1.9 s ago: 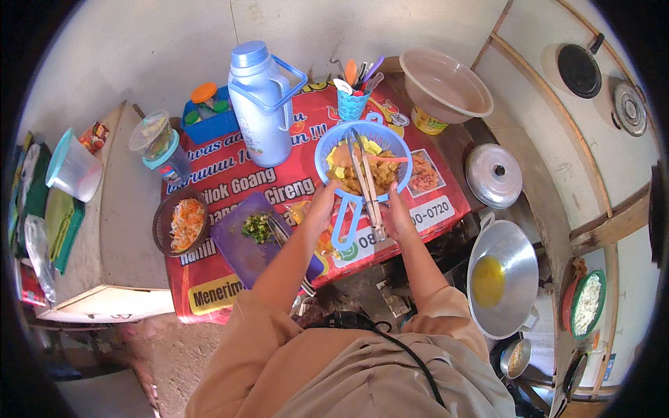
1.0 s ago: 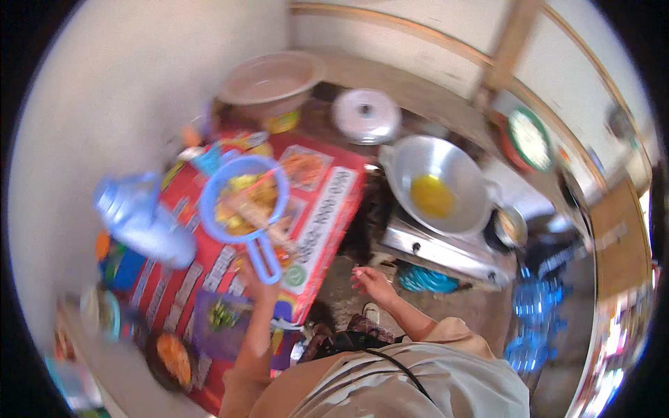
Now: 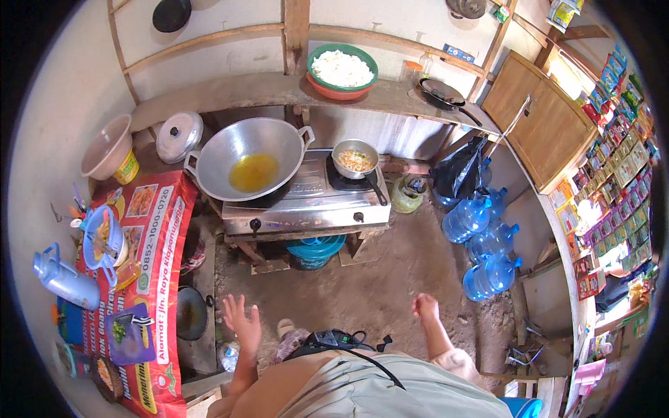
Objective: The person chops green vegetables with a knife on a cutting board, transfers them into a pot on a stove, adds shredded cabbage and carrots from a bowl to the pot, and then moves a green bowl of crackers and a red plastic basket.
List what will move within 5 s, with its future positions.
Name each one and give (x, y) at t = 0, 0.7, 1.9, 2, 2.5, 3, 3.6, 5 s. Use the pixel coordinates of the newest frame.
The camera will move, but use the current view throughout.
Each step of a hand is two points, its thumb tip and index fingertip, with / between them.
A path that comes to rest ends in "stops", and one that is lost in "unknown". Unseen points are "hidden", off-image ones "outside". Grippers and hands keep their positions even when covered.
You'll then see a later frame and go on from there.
red oval plastic basket: (339, 91) (339, 91) (336, 100) (336, 99) (337, 96) (337, 95) (353, 99) (369, 105)
left hand: (253, 310)/(239, 298) (344, 198)/(346, 208) (363, 282)/(371, 280) (364, 280)/(372, 277) (366, 287)/(376, 284) (356, 266)/(360, 266) (339, 94)/(330, 101) (330, 88)/(327, 90)
right hand: (419, 294)/(415, 296) (417, 152)/(411, 154) (356, 88)/(352, 86) (357, 87)/(352, 85) (359, 83)/(355, 82) (360, 82)/(356, 83) (365, 80)/(366, 87) (373, 93)/(370, 89)

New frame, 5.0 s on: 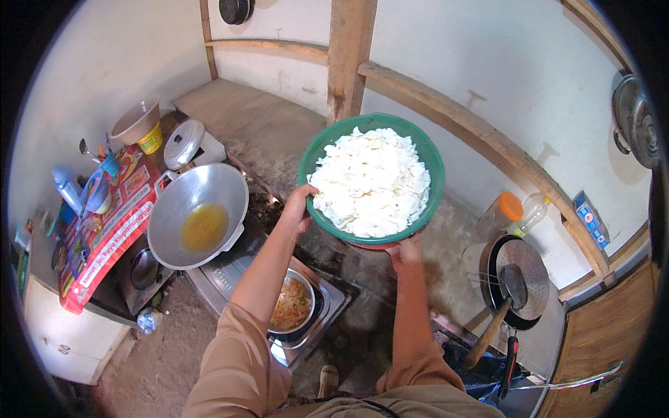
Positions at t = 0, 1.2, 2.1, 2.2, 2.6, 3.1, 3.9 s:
green colander of white crackers: (371, 180) (122, 343) (58, 308) (57, 300) (60, 284) (62, 279) (67, 283)
left hand: (316, 188)/(323, 185) (104, 373)/(103, 352) (62, 345)/(62, 340) (61, 337)/(61, 332) (61, 317)/(61, 312) (65, 313)/(67, 309) (65, 314)/(68, 310)
right hand: (395, 230)/(406, 216) (184, 387)/(188, 367) (75, 312)/(73, 305) (73, 305)/(72, 298) (72, 289)/(73, 281) (71, 277)/(72, 271) (110, 210)/(113, 209)

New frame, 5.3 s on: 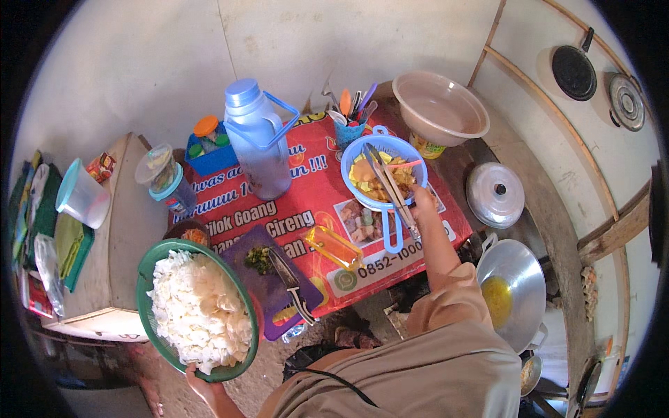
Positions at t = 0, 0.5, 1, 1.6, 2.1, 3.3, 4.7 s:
green colander of white crackers: (198, 309) (197, 309) (199, 308) (201, 303) (207, 298) (204, 301) (210, 310)
beige plastic basin: (439, 108) (439, 108) (443, 108) (456, 108) (342, 257) (70, 297) (67, 293)
white plastic rice spoon: hidden hidden hidden (455, 134) (398, 266) (93, 299) (82, 338)
left hand: (192, 364)/(191, 349) (191, 364)/(191, 350) (191, 364)/(191, 351) (191, 360)/(192, 345) (198, 355)/(195, 343) (212, 349)/(202, 337) (210, 349)/(199, 334)
right hand: (410, 184)/(404, 183) (433, 164)/(420, 176) (461, 129)/(458, 130) (496, 166)/(494, 163) (465, 285)/(456, 278) (88, 252)/(98, 242) (93, 338)/(83, 327)

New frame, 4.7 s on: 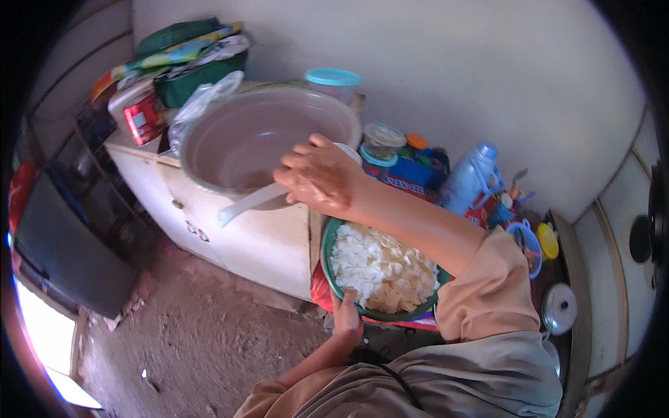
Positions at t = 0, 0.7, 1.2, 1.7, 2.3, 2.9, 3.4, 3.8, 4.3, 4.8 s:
green colander of white crackers: (384, 264) (383, 256) (376, 257) (368, 262) (367, 261) (386, 258) stops
beige plastic basin: (268, 144) (268, 144) (268, 144) (268, 144) (268, 144) (272, 146) (353, 122) (449, 158) (439, 178) (443, 191)
white plastic rice spoon: (280, 189) (474, 256) (462, 287) stops
blue thermos flask: (470, 181) (470, 181) (470, 181) (470, 182) (490, 194) (507, 186) stops
left hand: (356, 294)/(345, 278) (341, 293)/(332, 279) (334, 293)/(328, 282) (330, 297)/(327, 286) (330, 297)/(326, 286) (349, 295)/(337, 280) (350, 294)/(338, 279) (343, 296)/(331, 279) stops
right hand: (294, 200)/(295, 183) (472, 266)/(475, 267) (465, 254)/(471, 251) (499, 178)/(486, 184) (527, 198)/(515, 195) (371, 124)/(354, 139) (458, 144)/(447, 146) (479, 187)/(471, 188) (460, 205)/(454, 205) (468, 203)/(464, 201)

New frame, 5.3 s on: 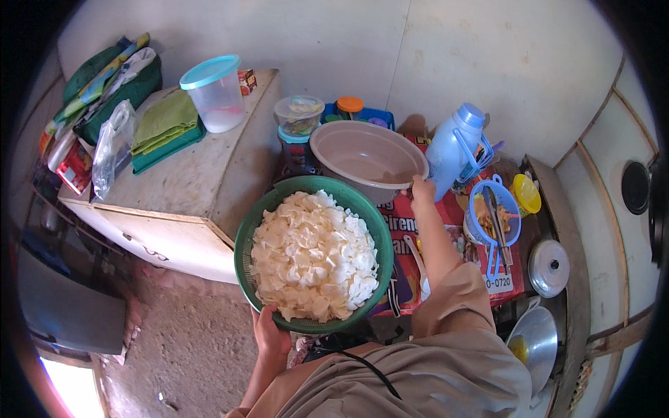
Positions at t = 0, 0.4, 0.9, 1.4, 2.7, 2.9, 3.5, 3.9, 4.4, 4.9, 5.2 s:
green colander of white crackers: (314, 254) (314, 253) (315, 255) (317, 253) (316, 253) (316, 252) (316, 252) (323, 247) (314, 253) (316, 246) (321, 224)
red oval plastic basket: hidden hidden hidden hidden hidden hidden hidden hidden hidden (292, 318) (316, 280)
beige plastic basin: (368, 158) (370, 159) (376, 169) (372, 169) (372, 169) (372, 169) (372, 169) (385, 174) (380, 171) stops
blue thermos flask: (455, 147) (455, 147) (455, 147) (455, 147) (452, 126) (448, 120) (441, 123) stops
left hand: (274, 307)/(263, 288) (274, 308)/(263, 291) (273, 309)/(261, 291) (272, 309)/(262, 291) (259, 316)/(255, 301) (261, 316)/(257, 300) (262, 316)/(253, 300) (268, 307)/(260, 291) (275, 307)/(262, 290) (262, 282)/(256, 262) (256, 257)/(259, 245)
right hand: (414, 175)/(412, 176) (419, 177)/(427, 180) (426, 173)/(430, 176) (436, 176)/(440, 184) (476, 140)/(459, 139) (471, 131)/(455, 132) (461, 140)/(458, 143) (423, 188)/(435, 177) (376, 248)/(375, 244) (387, 249)/(384, 236) (399, 225)/(394, 213)

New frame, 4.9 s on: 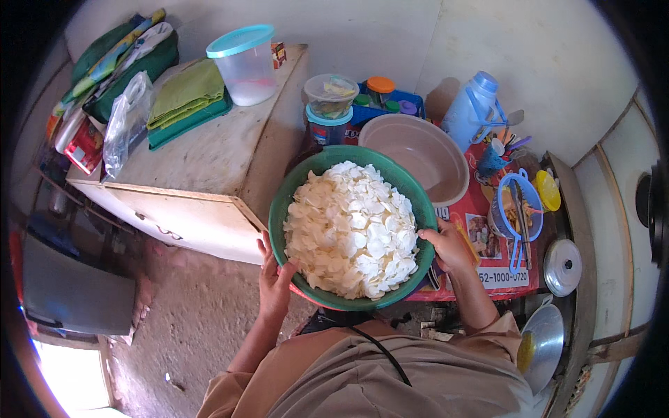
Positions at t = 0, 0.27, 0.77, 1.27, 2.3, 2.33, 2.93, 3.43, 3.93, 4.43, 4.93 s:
green colander of white crackers: (352, 228) (361, 206) (414, 138) (411, 157) stops
red oval plastic basket: (319, 300) (346, 261) (346, 261) (346, 261) (346, 261) (346, 261) (346, 261) (346, 261) (343, 260) (321, 294) (278, 351)
left hand: (293, 263)/(286, 242) (291, 237)/(291, 225) (359, 143)/(363, 137) (368, 156)/(370, 151) (366, 155)/(351, 158) (367, 155)/(352, 158) (366, 154)/(361, 163) (371, 156)/(358, 157) (348, 175)/(335, 172) (264, 302)/(267, 285) (259, 389)/(249, 371)
right hand: (421, 233)/(417, 220) (436, 211)/(430, 197) (468, 157)/(465, 153) (453, 175)/(449, 175) (452, 173)/(461, 181) (454, 172)/(462, 179) (461, 167)/(458, 172) (402, 245)/(409, 251) (397, 269)/(394, 261) (390, 270)/(388, 260) (306, 330)/(287, 312)

